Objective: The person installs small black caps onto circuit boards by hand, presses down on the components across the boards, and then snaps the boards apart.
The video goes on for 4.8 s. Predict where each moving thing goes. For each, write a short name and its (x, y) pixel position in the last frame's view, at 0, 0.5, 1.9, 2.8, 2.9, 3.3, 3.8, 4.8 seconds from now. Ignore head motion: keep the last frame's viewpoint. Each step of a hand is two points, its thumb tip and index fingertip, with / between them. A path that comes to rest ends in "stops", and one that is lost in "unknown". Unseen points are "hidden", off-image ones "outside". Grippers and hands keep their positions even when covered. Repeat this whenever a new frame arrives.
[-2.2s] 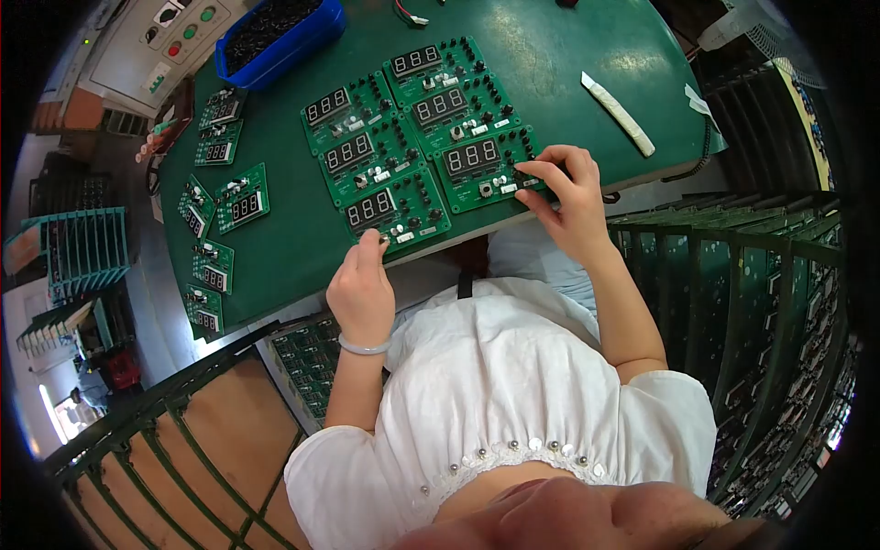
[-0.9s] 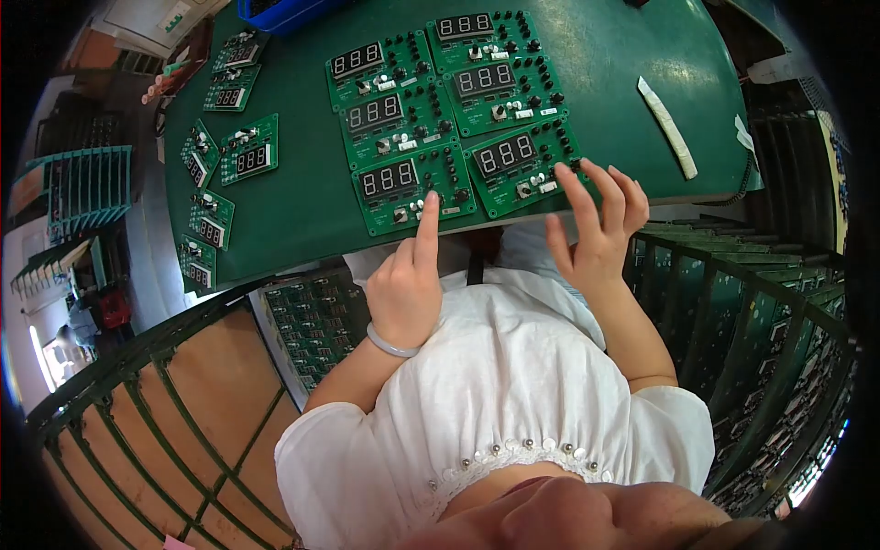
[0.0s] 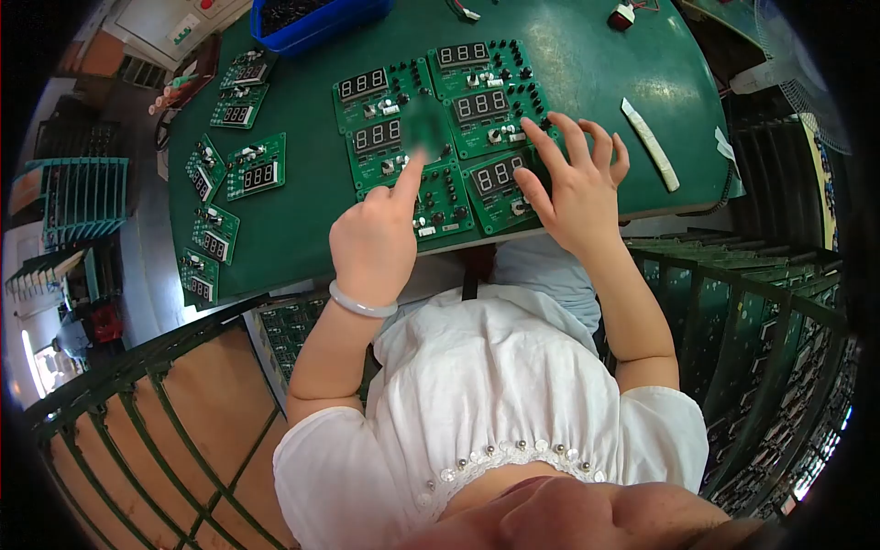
left hand: (392, 209)/(413, 153) (401, 197)/(420, 152) (489, 90)/(504, 64) (411, 255)/(427, 266) (414, 267)/(425, 287) (405, 279)/(414, 287) (285, 144)/(280, 183) (355, 73)/(351, 58)
right hand: (520, 174)/(534, 128) (450, 196)/(459, 147) (525, 95)/(535, 67) (516, 218)/(531, 150) (517, 221)/(527, 159) (548, 222)/(545, 193) (569, 160)/(563, 153) (534, 41)/(531, 32)

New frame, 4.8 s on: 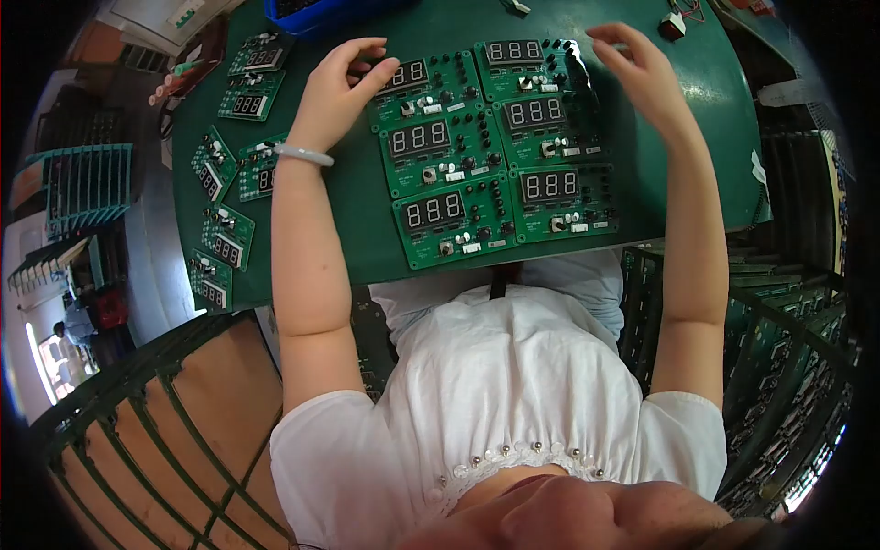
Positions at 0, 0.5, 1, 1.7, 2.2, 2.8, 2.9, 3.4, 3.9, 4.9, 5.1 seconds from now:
green circuit board with three-digit display: (425, 87) (424, 86) (425, 84) (398, 64) stops
green circuit board with three-digit display: (531, 69) (527, 71) (531, 72) (558, 40) (549, 48) (551, 47) (552, 48) (550, 49) (547, 50) (556, 51) (557, 49)
left hand: (392, 65)/(385, 45) (370, 76)/(362, 49) (362, 76)/(364, 59) (317, 61)/(328, 46) stops
right hand: (594, 47)/(589, 36) (575, 46)/(565, 32) (565, 59)/(570, 38) (609, 12)/outside (616, 14)/(584, 3) stops

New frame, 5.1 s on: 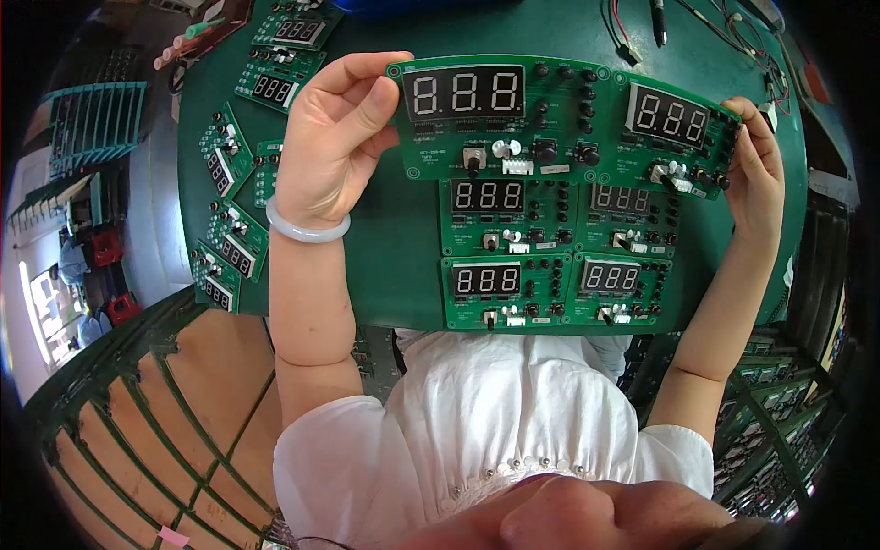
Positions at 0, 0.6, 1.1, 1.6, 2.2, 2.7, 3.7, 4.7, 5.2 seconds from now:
green circuit board with three-digit display: (503, 118) (501, 119) (498, 115) (501, 118) (503, 115) (500, 118) (501, 119) (484, 116) (479, 113)

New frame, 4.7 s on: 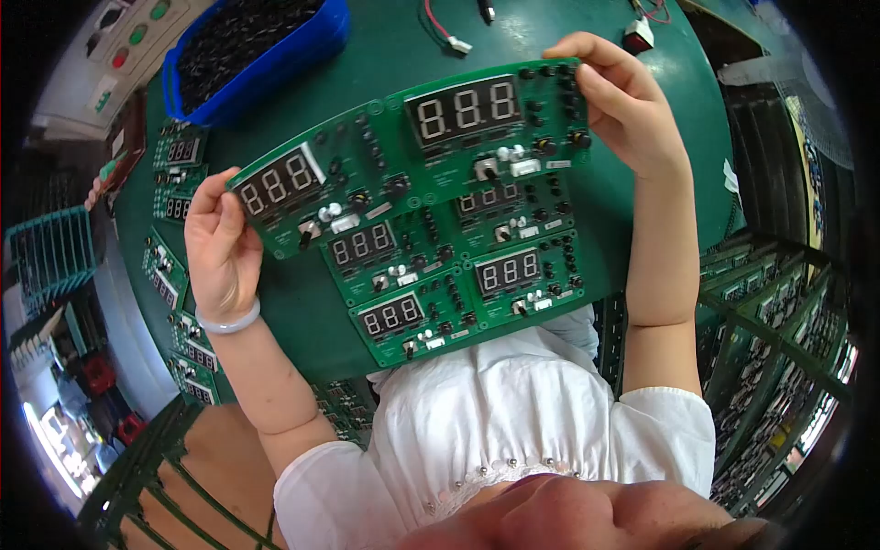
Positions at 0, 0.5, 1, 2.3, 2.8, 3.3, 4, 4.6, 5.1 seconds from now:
green circuit board with three-digit display: (325, 180) (321, 179) (325, 178) (324, 177) (325, 174) (248, 272) (298, 305) stops
green circuit board with three-digit display: (492, 128) (496, 126) (492, 127) (495, 125) (495, 123) (576, 159) (570, 164) stops
left hand: (227, 199)/(233, 169) (228, 196)/(236, 166) (229, 194)/(239, 166) (227, 198)/(236, 168) (229, 195)/(238, 165) (244, 172)/(236, 184) (330, 211)/(353, 212) (327, 203)/(346, 212) (327, 201)/(346, 214)
right hand: (575, 68)/(539, 55) (577, 72)/(540, 57) (581, 77)/(544, 62) (577, 70)/(536, 57) (580, 72)/(538, 55) (565, 67)/(525, 73) (493, 88)/(477, 142) stops

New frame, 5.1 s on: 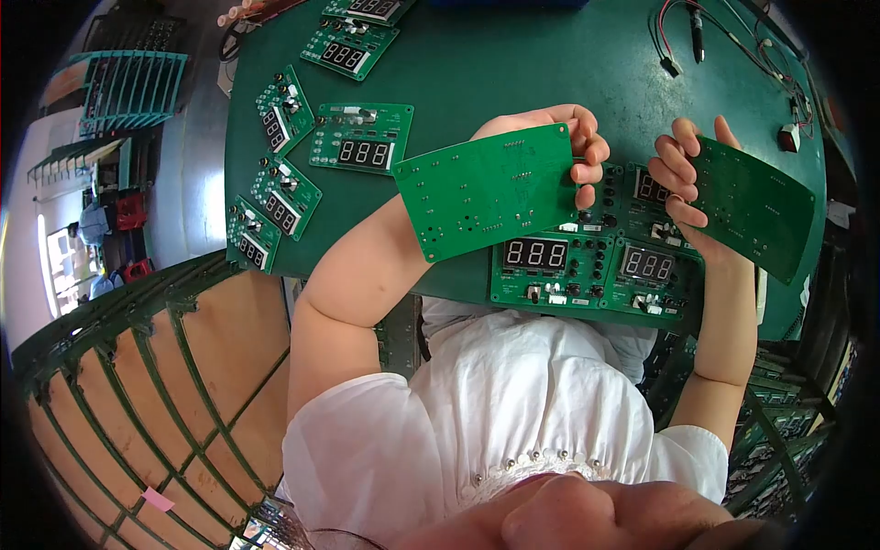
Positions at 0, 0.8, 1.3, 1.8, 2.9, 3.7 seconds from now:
green circuit board with three-digit display: (488, 191) (486, 192) (489, 185) (457, 147) (500, 130) (539, 92)
green circuit board with three-digit display: (751, 206) (752, 207) (757, 214) (767, 230) (766, 226) (638, 232)
left hand: (568, 116)/(586, 136) (562, 116)/(583, 133) (566, 112)/(574, 118) (470, 56)/(475, 57) (445, 53)/(471, 62) (423, 48)/(460, 57)
right hand: (718, 116)/(700, 151) (717, 117)/(698, 151) (732, 125)/(713, 159) (754, 136)/(731, 176) (753, 133)/(725, 163) (693, 154)/(683, 156)

